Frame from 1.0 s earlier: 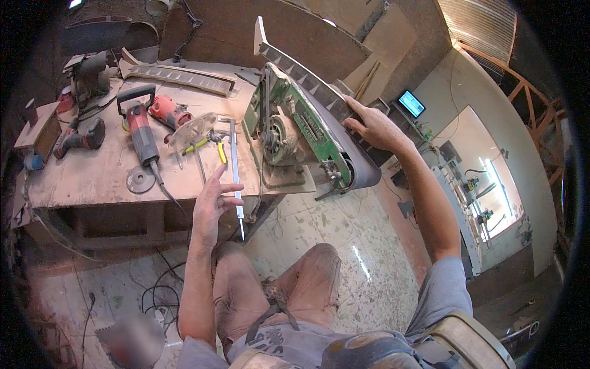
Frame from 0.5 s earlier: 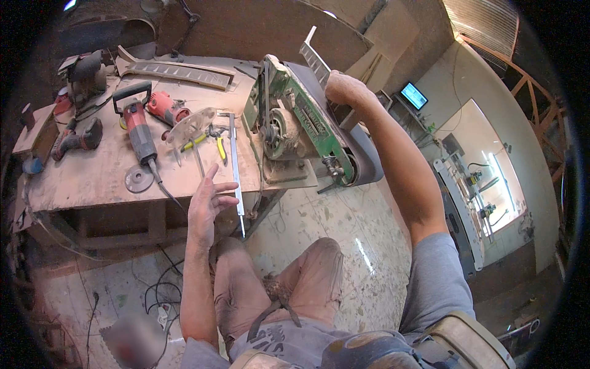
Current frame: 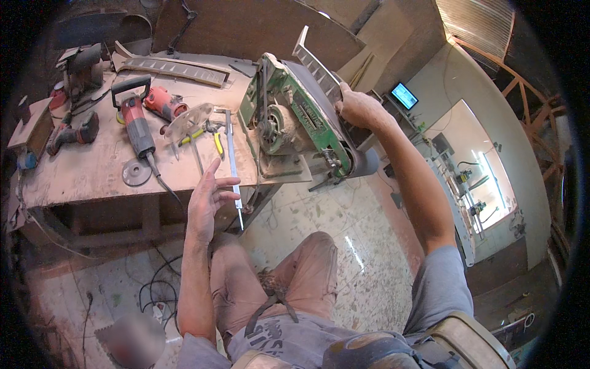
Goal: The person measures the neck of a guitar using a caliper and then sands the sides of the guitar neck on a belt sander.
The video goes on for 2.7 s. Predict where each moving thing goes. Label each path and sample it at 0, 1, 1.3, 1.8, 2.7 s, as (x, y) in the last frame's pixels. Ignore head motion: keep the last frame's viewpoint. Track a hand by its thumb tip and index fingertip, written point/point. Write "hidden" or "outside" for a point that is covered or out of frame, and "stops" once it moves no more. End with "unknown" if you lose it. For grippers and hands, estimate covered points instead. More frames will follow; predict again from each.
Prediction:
guitar neck with triangular inlays: (330, 86) (353, 106) (369, 128) (266, 166) (275, 151)
left hand: (207, 173)/(218, 161) (239, 181)/(248, 168) (275, 155)/(287, 151) (192, 69)/(231, 67) (161, 59)/(197, 56)
right hand: (339, 103)/(346, 89) (380, 154)/(382, 129) (398, 206)/(379, 182) (381, 253)/(331, 207) (418, 195)/(366, 183)

